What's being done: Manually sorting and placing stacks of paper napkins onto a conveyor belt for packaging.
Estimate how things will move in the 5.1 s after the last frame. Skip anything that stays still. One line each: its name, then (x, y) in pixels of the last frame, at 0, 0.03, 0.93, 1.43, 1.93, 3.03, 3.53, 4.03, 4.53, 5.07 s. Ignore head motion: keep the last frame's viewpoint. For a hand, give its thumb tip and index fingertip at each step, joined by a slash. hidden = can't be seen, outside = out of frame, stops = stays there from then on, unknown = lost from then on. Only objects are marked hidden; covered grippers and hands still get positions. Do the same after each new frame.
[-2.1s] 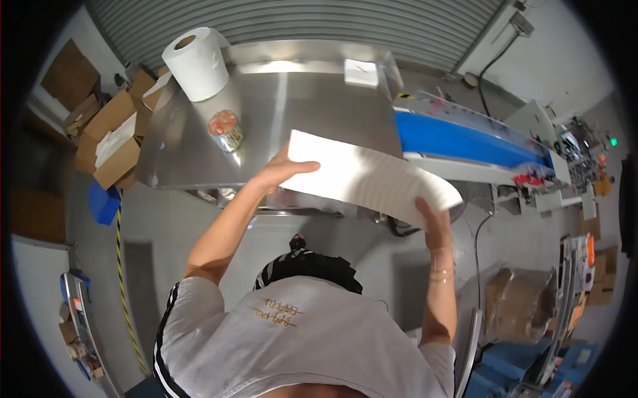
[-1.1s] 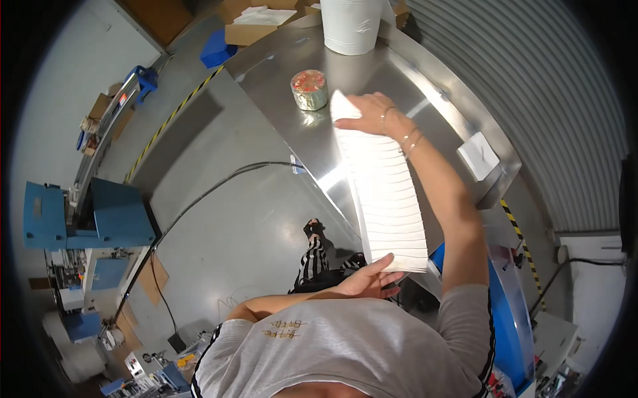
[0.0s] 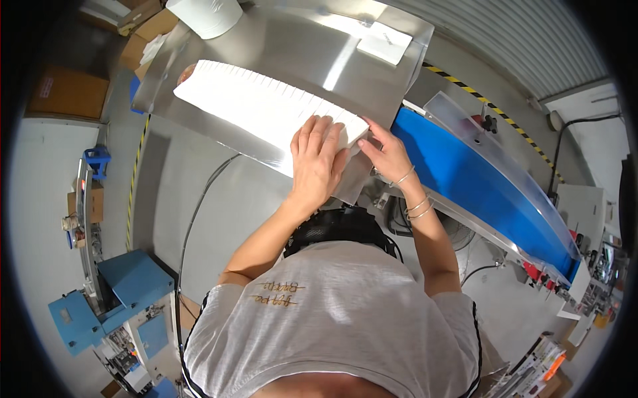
long row of white napkins: (269, 104) (269, 104) (270, 101) (267, 103) (261, 104) (257, 100) (252, 98) (254, 96) (248, 94) (248, 95)
small white napkin stack: hidden hidden (360, 144) (469, 172) (520, 210) (520, 210) hidden hidden hidden hidden
small white napkin stack: hidden hidden hidden hidden (406, 149) (563, 235) (563, 235) (563, 235) (563, 235) hidden
small white napkin stack: hidden hidden hidden hidden hidden (404, 143) (533, 212) stops
small white napkin stack: hidden hidden hidden hidden hidden hidden (337, 127) (448, 160) (475, 177) (475, 177)
small white napkin stack: hidden hidden hidden hidden hidden hidden hidden hidden (286, 85) (530, 195)
left hand: (346, 154)/(340, 124) (343, 152)/(340, 124) (342, 150)/(338, 127) (329, 143)/(337, 129) (316, 138)/(319, 121) (312, 134)/(317, 118) (316, 139)/(326, 128) (307, 130)/(315, 114) (306, 130)/(308, 110) (300, 129)/(307, 116)
right hand: (361, 142)/(364, 115) (361, 142)/(363, 116) (372, 149)/(373, 134) (465, 156)/(487, 150) (419, 141)/(420, 136) (423, 139)/(428, 139) (362, 139)/(366, 112) (461, 158)/(476, 160) (344, 136)/(348, 115) (397, 139)/(411, 114)

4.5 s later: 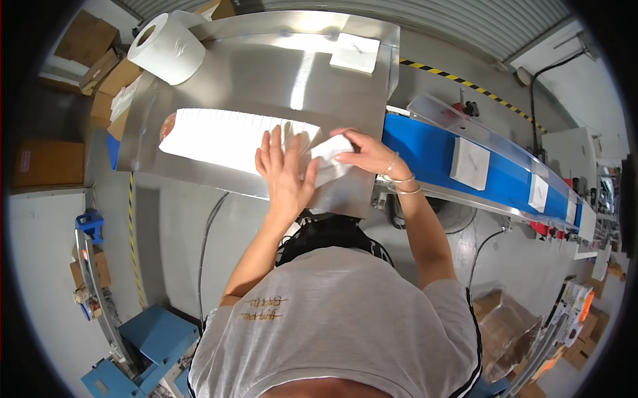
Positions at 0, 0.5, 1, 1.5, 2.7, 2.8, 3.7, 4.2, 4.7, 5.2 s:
long row of white napkins: (239, 138) (239, 139) (233, 140) (229, 137) (223, 137) (222, 138) (220, 137) (217, 135) (216, 136) (209, 137)
small white napkin stack: (331, 157) (535, 203) (535, 203) (535, 203) (535, 203) (535, 203) hidden hidden hidden hidden
small white napkin stack: hidden hidden (389, 147) (522, 190) (522, 190) (522, 190) (522, 190) (522, 190) hidden hidden
small white napkin stack: hidden hidden hidden (305, 152) (463, 166) (463, 166) (463, 166) (463, 166) (463, 166) hidden
small white napkin stack: hidden hidden hidden hidden (265, 154) (321, 151) (483, 195) stops
small white napkin stack: hidden hidden hidden hidden hidden hidden (381, 141) (474, 175) stops
small white napkin stack: hidden hidden hidden hidden hidden hidden hidden (198, 164) (409, 148) (472, 170)
left hand: (304, 161)/(303, 142) (298, 161)/(303, 147) (287, 161)/(291, 145) (296, 165)/(299, 149) (278, 158)/(278, 138) (272, 156)/(273, 139) (262, 155)/(266, 140) (272, 157)/(274, 140) (259, 151)/(263, 137) (252, 149)/(251, 131)
right hand: (340, 157)/(338, 135) (389, 147)/(397, 120) (408, 137)/(413, 138) (321, 158)/(315, 132) (324, 153)/(320, 134) (365, 140)/(368, 139) (406, 133)/(413, 139) (305, 150)/(303, 128) (416, 135)/(431, 127) (335, 134)/(335, 128)

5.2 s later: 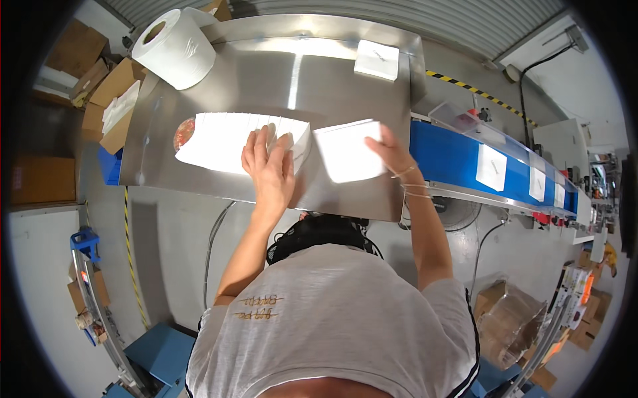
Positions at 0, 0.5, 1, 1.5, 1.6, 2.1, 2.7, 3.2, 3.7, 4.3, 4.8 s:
long row of white napkins: (242, 142) (239, 140) (243, 141) (237, 137) (235, 138) (237, 138) (231, 137) (233, 138) (224, 139) stops
small white napkin stack: (349, 151) (530, 181) (530, 181) (530, 181) (530, 181) (530, 181) (530, 181) hidden hidden hidden hidden
small white napkin stack: hidden (307, 147) (412, 146) (479, 160) (479, 160) (479, 160) (479, 160) (479, 160) (479, 160) hidden hidden
small white napkin stack: hidden hidden hidden (307, 133) (311, 143) (548, 204) stops
small white napkin stack: hidden hidden hidden hidden hidden hidden (264, 143) (442, 151) (521, 188) stops
small white napkin stack: hidden hidden hidden hidden hidden hidden hidden hidden (302, 143) (465, 163) (465, 163)
small white napkin stack: hidden hidden hidden hidden hidden hidden hidden hidden hidden (272, 141) (380, 142)
left hand: (290, 156)/(290, 136) (292, 160)/(303, 146) (277, 153)/(281, 137) (286, 154)/(292, 138) (278, 153)/(279, 132) (271, 152)/(276, 134) (282, 157)/(279, 136) (266, 153)/(269, 137) (266, 150)/(259, 129) (260, 154)/(268, 140) (246, 149)/(247, 132)
right hand: (367, 141)/(366, 135) (368, 150)/(371, 123) (423, 139)/(427, 143) (314, 152)/(310, 128) (324, 147)/(322, 131) (425, 136)/(443, 128) (310, 152)/(306, 133) (448, 142)/(465, 139) (326, 135)/(328, 128) (355, 138)/(359, 115) (396, 134)/(400, 138)

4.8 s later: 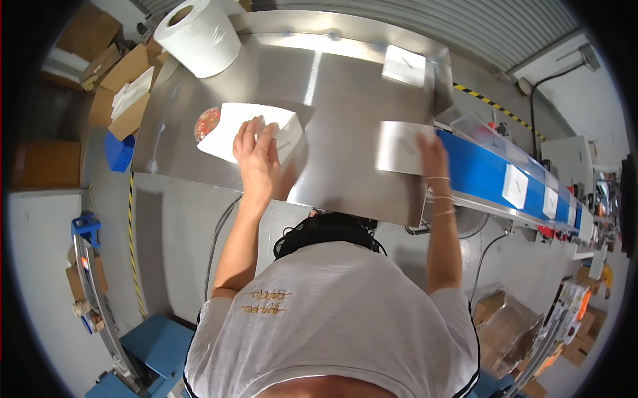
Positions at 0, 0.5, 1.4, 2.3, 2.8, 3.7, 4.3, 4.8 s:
long row of white napkins: (249, 132) (243, 130) (237, 130) (236, 126) (240, 128) (237, 122) (241, 129) (235, 120)
small white napkin stack: (404, 147) (488, 174) (488, 174) (488, 174) hidden hidden hidden hidden
small white napkin stack: hidden (298, 137) (550, 217) (550, 217) (550, 217) hidden hidden hidden
small white napkin stack: hidden hidden (285, 130) (565, 213) (565, 213) (565, 213) (565, 213) hidden
small white napkin stack: hidden hidden hidden (257, 138) (308, 141) (562, 210) stops
small white napkin stack: hidden hidden hidden hidden hidden (271, 123) (458, 156) (506, 180)
left hand: (269, 145)/(272, 127) (279, 148)/(286, 135) (264, 143)/(271, 130) (257, 141)/(264, 128) (246, 138)/(243, 121) (251, 137)/(252, 124) (233, 135)/(234, 121) (241, 140)/(244, 127)
right hand: (415, 140)/(418, 144) (327, 144)/(325, 114) (352, 136)/(353, 114) (418, 131)/(431, 117) (329, 126)/(332, 119) (279, 128)/(275, 109) (471, 150)/(482, 150) (286, 132)/(281, 109)

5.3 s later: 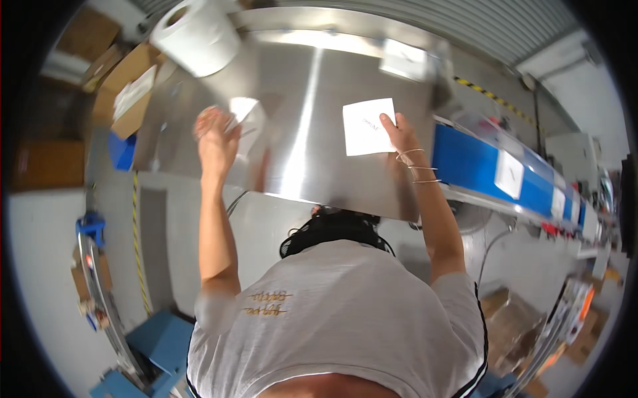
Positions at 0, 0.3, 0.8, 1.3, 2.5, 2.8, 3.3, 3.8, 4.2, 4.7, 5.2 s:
long row of white napkins: (244, 121) (356, 146) (410, 154) (386, 147) (477, 191) (479, 171) (520, 177) (520, 177) (520, 177) (520, 177) hidden
small white napkin stack: (369, 126) (443, 148) (485, 159) (583, 218) (583, 218) (583, 218) (583, 218) (583, 218) hidden hidden hidden
small white napkin stack: hidden hidden hidden (448, 155) (581, 227) (581, 227) (581, 227) (581, 227) (581, 227) (581, 227) hidden
left hand: (237, 130)/(229, 118) (325, 147)/(317, 135) (368, 160)/(376, 142) (358, 159)/(366, 145) (445, 169)/(452, 165) (440, 160)/(446, 140) (411, 165)/(412, 162) (415, 174)/(418, 171) (430, 178)/(432, 177) (427, 172)/(431, 170) (333, 282)/(344, 278)
right hand: (379, 117)/(381, 120) (453, 144)/(455, 147) (487, 153)/(504, 151) (391, 152)/(387, 128) (473, 167)/(454, 160) (479, 161)/(474, 161) (515, 206)/(514, 208) (385, 256)/(382, 257) (348, 268)/(345, 269) (317, 296)/(313, 293) (263, 300)/(261, 298)

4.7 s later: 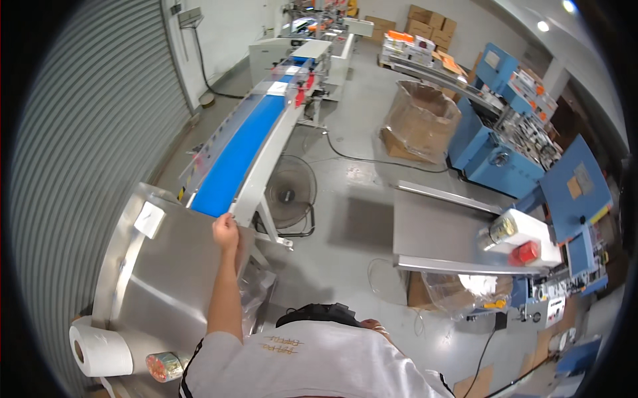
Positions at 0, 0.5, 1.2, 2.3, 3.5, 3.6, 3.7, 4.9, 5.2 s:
left hand: (229, 217)/(229, 214) (339, 308)/(337, 297) (422, 300)/(423, 295) (444, 252)/(441, 251) (449, 249)/(442, 253) stops
right hand: (361, 323)/(359, 327) (377, 374)/(377, 376) (391, 367)/(388, 366) (414, 333)/(413, 334) (444, 323)/(443, 322) stops

